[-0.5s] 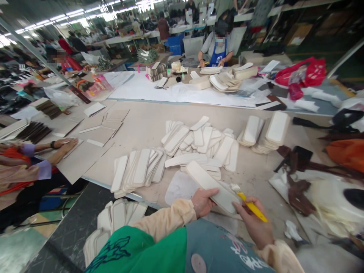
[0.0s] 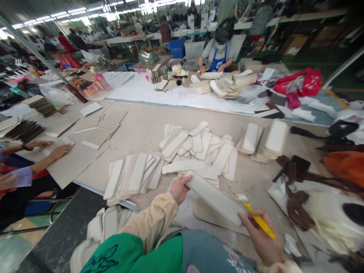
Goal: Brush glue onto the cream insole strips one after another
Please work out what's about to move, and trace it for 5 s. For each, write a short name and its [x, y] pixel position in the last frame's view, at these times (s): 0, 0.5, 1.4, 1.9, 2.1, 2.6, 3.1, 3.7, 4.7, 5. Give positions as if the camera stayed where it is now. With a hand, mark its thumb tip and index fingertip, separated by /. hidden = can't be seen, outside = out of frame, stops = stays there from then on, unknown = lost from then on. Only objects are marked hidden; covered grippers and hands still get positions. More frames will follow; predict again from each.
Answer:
yellow-handled glue brush: [258, 218] [250, 179] [270, 228] [242, 233] [232, 227] [226, 218] [271, 239] [222, 223] [245, 242] [228, 228]
cream strip with white insert: [216, 198] [213, 173] [203, 148] stops
cream insole strip: [219, 216] [219, 216] [227, 211] [226, 215] stops
left hand: [193, 176]/[191, 176] [191, 161]/[187, 164] [205, 214]/[207, 193] [203, 224]/[205, 202] [203, 222]/[205, 202] stops
right hand: [241, 215]/[251, 215] [240, 177]/[246, 180] [262, 223]/[260, 220] [238, 231]/[234, 226] [227, 225]/[226, 223] [223, 217]/[221, 217] [265, 235]/[264, 233] [219, 223]/[216, 221] [242, 239]/[238, 234] [222, 225]/[220, 223]

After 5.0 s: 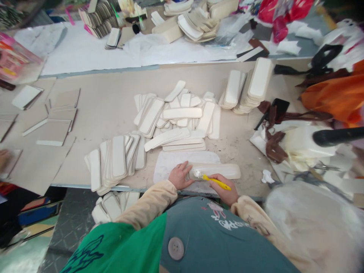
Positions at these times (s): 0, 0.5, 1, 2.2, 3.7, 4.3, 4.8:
yellow-handled glue brush: [214, 181] [215, 181] [245, 185] [242, 179] [249, 174] [241, 168] [242, 168]
white insert strip: [167, 136] [167, 136] [167, 136] [170, 136] [215, 174] [212, 173] [211, 173]
left hand: [193, 181]/[191, 166] [193, 182]/[191, 167] [192, 181]/[191, 167] [151, 151]/[153, 139] [191, 175]/[189, 170] stops
right hand: [209, 181]/[207, 179] [212, 183]/[209, 181] [240, 185]/[238, 183] [238, 178]/[238, 173] [239, 175]/[244, 173] [234, 169]/[236, 168] [234, 170]/[237, 168]

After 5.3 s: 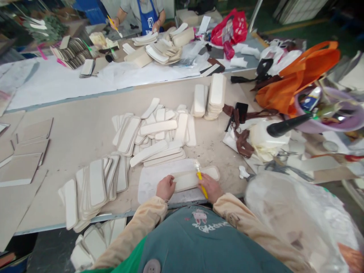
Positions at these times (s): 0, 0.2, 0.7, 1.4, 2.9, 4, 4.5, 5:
yellow-handled glue brush: [201, 181] [204, 182] [224, 174] [224, 172] [209, 146] [219, 144] [217, 144] [216, 144]
cream insole strip: [196, 178] [196, 178] [196, 179] [195, 179] [187, 177] [197, 173] stops
left hand: [174, 183]/[174, 180] [173, 183]/[174, 181] [173, 183]/[174, 181] [174, 183]/[175, 180] [186, 178]/[188, 179] [193, 201]/[196, 194] [192, 200]/[195, 194] [190, 199]/[194, 192]
right hand: [200, 185]/[199, 185] [202, 187]/[201, 186] [217, 178]/[220, 174] [216, 176]/[220, 172] [197, 147]/[209, 145] [207, 145]/[218, 144] [207, 145]/[216, 143] [204, 144]/[214, 143]

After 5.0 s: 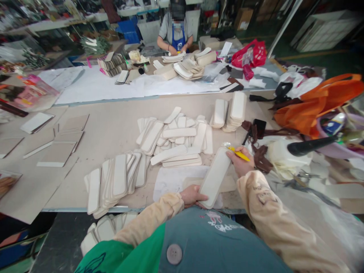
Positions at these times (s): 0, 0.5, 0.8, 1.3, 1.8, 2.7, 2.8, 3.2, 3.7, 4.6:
yellow-handled glue brush: [238, 153] [236, 150] [228, 151] [226, 148] [255, 185] [240, 186] [239, 187] [209, 188] [226, 184] [206, 188]
cream insole strip: [215, 177] [212, 175] [206, 175] [178, 147] [161, 126] stops
white insert strip: [215, 177] [212, 175] [206, 175] [178, 147] [161, 126] stops
cream insole strip: [201, 184] [201, 184] [201, 184] [201, 184] [201, 184] [213, 181] [214, 180] [209, 180] [207, 180] [206, 177]
left hand: [211, 201]/[212, 196] [205, 188]/[209, 190] [201, 179]/[204, 181] [173, 142]/[172, 147] [171, 134]/[169, 129] [188, 199]/[185, 177] [191, 202]/[189, 177] [194, 197]/[191, 180] stops
right hand: [227, 151]/[236, 152] [224, 150]/[234, 151] [217, 150]/[226, 151] [217, 147]/[223, 147] [249, 181]/[250, 181] [234, 188]/[234, 184] [235, 190]/[233, 184] [206, 185]/[203, 188] [221, 181]/[220, 184] [204, 185]/[201, 188]

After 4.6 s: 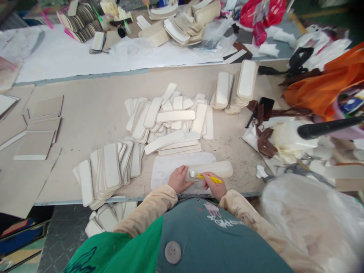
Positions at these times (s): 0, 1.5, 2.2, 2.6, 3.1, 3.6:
yellow-handled glue brush: [207, 177] [221, 182] [218, 184] [211, 184] [213, 178] [231, 179]
right hand: [204, 175]/[201, 177] [218, 181]/[214, 181] [216, 183]/[211, 179] [208, 184]/[204, 182] [210, 175]/[206, 178] [228, 176]/[224, 176]

